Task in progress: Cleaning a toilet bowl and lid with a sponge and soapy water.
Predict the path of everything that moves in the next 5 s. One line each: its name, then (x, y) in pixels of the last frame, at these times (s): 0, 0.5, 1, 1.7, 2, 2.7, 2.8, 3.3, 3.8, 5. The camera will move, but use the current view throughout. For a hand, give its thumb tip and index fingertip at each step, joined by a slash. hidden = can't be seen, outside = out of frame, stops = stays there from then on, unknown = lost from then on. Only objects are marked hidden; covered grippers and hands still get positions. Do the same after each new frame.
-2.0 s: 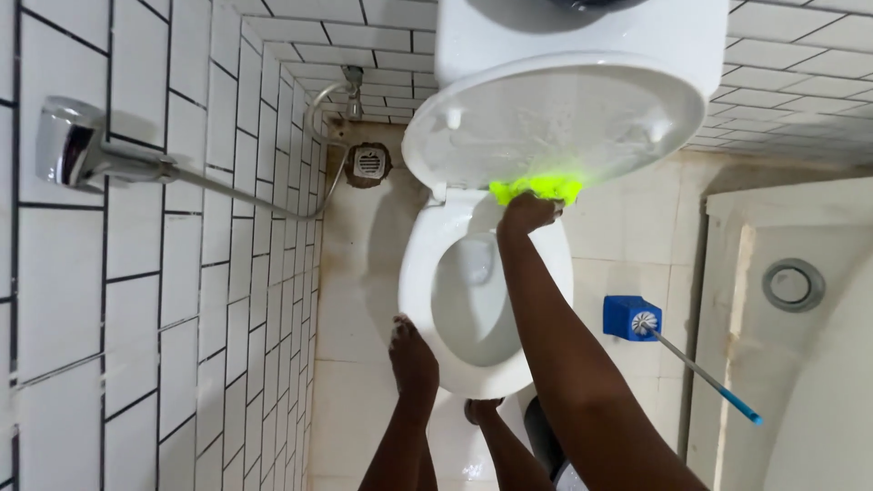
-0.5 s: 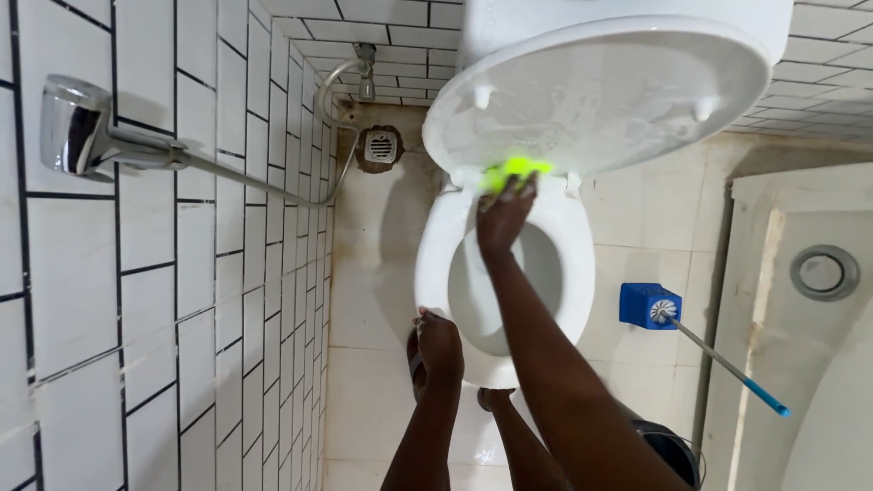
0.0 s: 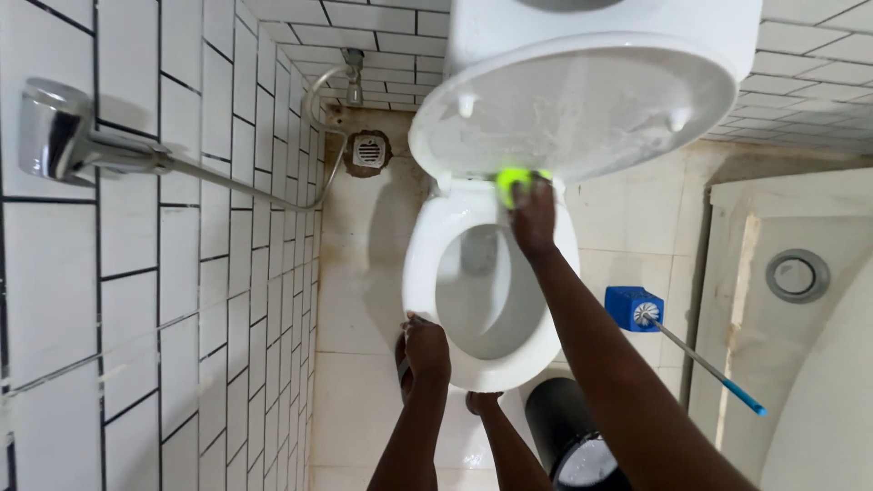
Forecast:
neon yellow-green sponge cloth: (517, 184) (462, 188) (449, 191) (415, 232) (410, 227) (413, 192) (416, 196) (428, 234) (484, 189) (577, 85)
left hand: (419, 333)/(407, 311) (420, 334)/(404, 313) (418, 336)/(401, 312) (416, 335)/(405, 309) (418, 337)/(406, 311) (413, 341)/(395, 317) (413, 338)/(396, 318) (412, 342)/(399, 316) (415, 320)/(398, 295) (424, 316)/(409, 294)
right hand: (503, 191)/(507, 180) (463, 214)/(457, 200) (445, 217)/(444, 195) (408, 246)/(412, 228) (412, 243)/(409, 228) (417, 206)/(410, 196) (429, 213)/(415, 199) (435, 256)/(433, 242) (468, 205)/(488, 187) (598, 94)/(588, 67)

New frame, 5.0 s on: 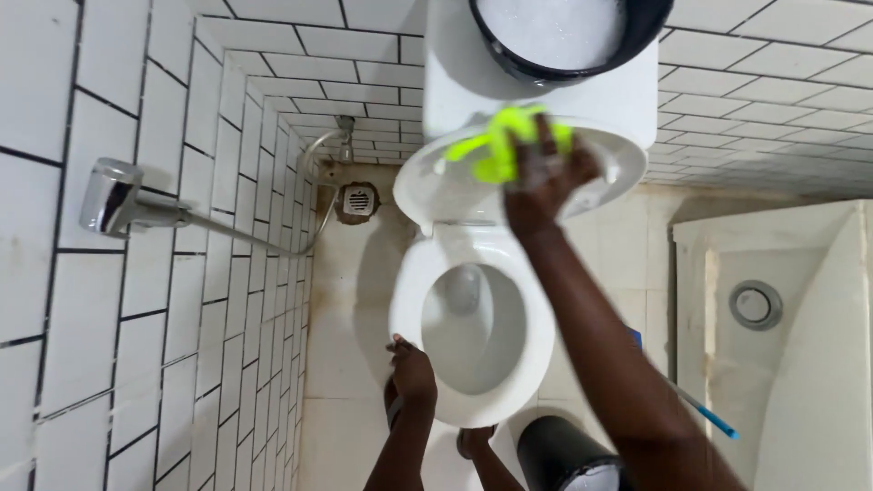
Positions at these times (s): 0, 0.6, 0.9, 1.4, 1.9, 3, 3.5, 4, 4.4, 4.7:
neon yellow-green sponge cloth: (507, 143) (530, 215) (437, 228) (493, 231) (492, 238) (487, 232) (407, 255) (446, 361) (478, 383) (439, 346)
left hand: (409, 357)/(394, 335) (413, 363)/(396, 337) (411, 362)/(394, 337) (408, 361)/(391, 336) (411, 363)/(392, 335) (409, 364)/(389, 336) (411, 366)/(390, 336) (440, 369)/(429, 348) (461, 386)/(459, 374) (400, 388)/(402, 381)
right hand: (525, 149)/(513, 130) (523, 212)/(555, 220) (423, 242)/(450, 225) (516, 229)/(517, 224) (497, 235)/(495, 227) (493, 255)/(516, 242) (411, 272)/(404, 251) (456, 362)/(452, 350) (488, 361)/(467, 345) (432, 354)/(448, 326)

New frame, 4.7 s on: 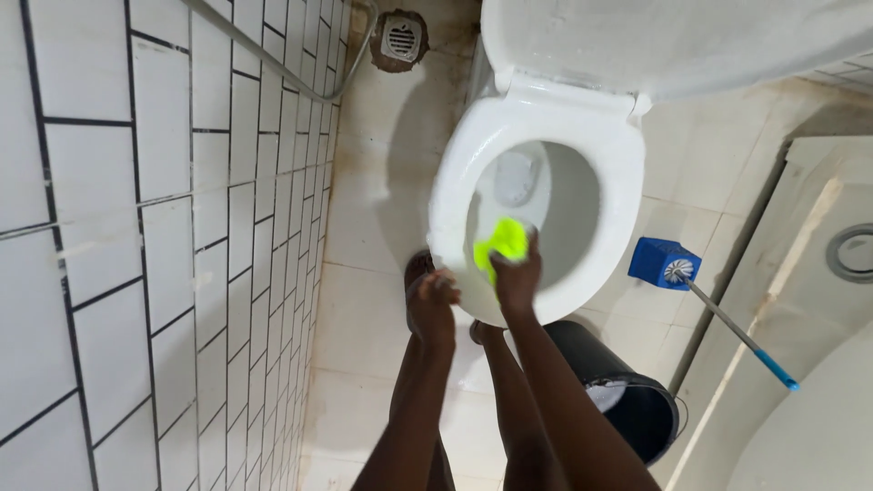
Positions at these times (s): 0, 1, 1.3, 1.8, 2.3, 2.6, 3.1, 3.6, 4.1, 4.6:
neon yellow-green sponge cloth: (502, 245) (452, 248) (484, 107) (452, 216) (474, 295) (464, 283) (506, 310) (466, 265) (478, 286) (497, 309)
left hand: (445, 280)/(448, 273) (403, 270)/(400, 263) (399, 270)/(396, 265) (399, 265)/(390, 257) (393, 252)/(382, 244) (390, 256)/(379, 248) (414, 246)/(397, 236) (443, 251)/(418, 233) (444, 254)/(423, 243) (446, 255)/(424, 244)
right hand: (492, 253)/(518, 225) (433, 263)/(433, 234) (447, 125)/(481, 95) (427, 229)/(453, 199) (451, 315)/(469, 286) (437, 300)/(459, 270) (491, 330)/(499, 297) (462, 285)/(476, 265) (469, 302)/(484, 276) (488, 326)/(511, 308)

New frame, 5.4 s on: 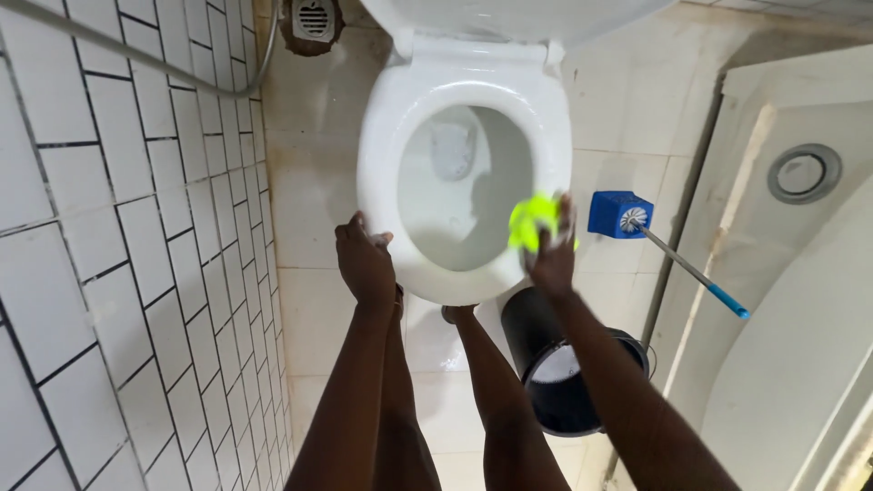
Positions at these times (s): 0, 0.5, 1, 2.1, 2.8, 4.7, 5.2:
neon yellow-green sponge cloth: (536, 222) (537, 243) (569, 210) (517, 252) (511, 267) (502, 208) (565, 72)
left hand: (383, 238)/(361, 217) (396, 266)/(371, 240) (401, 261)/(389, 250) outside (419, 237)/(409, 251) unknown
right hand: (520, 243)/(540, 221) (504, 246)/(547, 234) (532, 221)/(586, 202) (519, 266)/(529, 240) (526, 230)/(510, 222) (513, 205)/(516, 185) (573, 78)/(594, 67)

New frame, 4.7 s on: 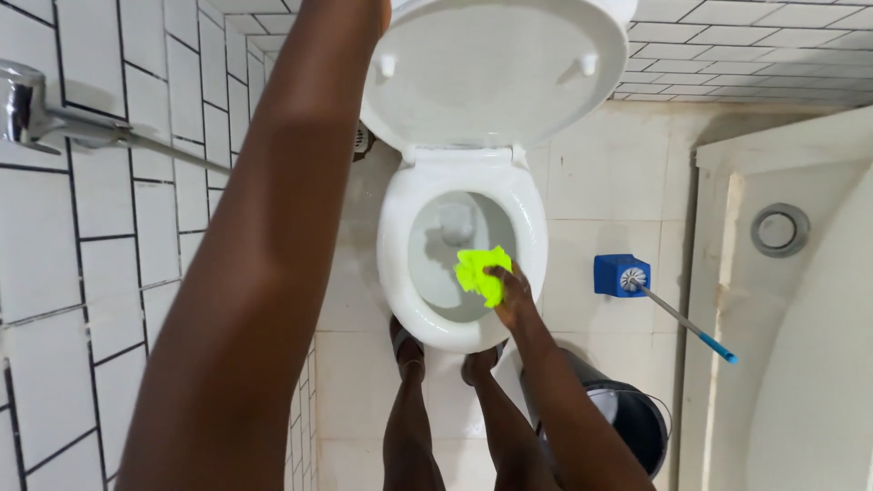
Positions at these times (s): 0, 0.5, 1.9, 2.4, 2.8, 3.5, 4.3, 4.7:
neon yellow-green sponge cloth: (483, 273) (522, 173) (456, 276) (479, 266) (471, 277) (395, 235) (404, 283) (414, 304)
left hand: outside (391, 270)/(390, 270) (435, 296)/(432, 274) (457, 303)/(457, 286) (446, 275)/(443, 269) (381, 282)/(387, 276) (370, 286)/(371, 277) (365, 289)/(365, 281)
right hand: (490, 269)/(492, 255) (528, 177)/(542, 169) (478, 264)/(463, 262) (495, 265)/(484, 259) (482, 282)/(487, 265) (394, 259)/(389, 233) (407, 306)/(390, 290) (417, 319)/(406, 308)

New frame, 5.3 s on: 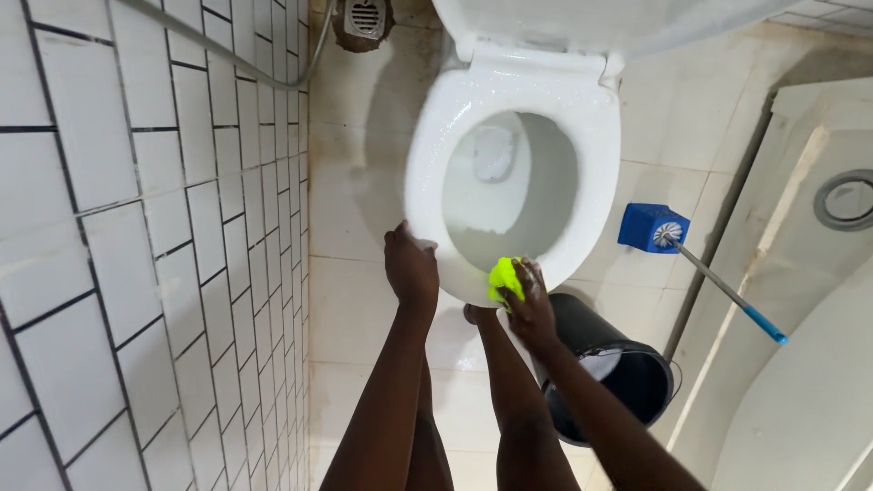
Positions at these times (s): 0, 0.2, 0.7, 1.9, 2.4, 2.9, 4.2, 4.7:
neon yellow-green sponge cloth: (506, 280) (461, 276) (569, 236) (604, 253) (593, 259) (599, 248) (584, 257) (595, 226)
left hand: (432, 248)/(408, 227) (433, 246)/(411, 233) (427, 241)/(411, 232) (425, 246)/(413, 245) stops
right hand: (495, 301)/(495, 285) (461, 295)/(451, 278) (560, 260)/(554, 251) (573, 252)/(612, 243) (560, 263)/(590, 254) (572, 256)/(597, 246) (555, 265)/(576, 257) (566, 250)/(587, 236)

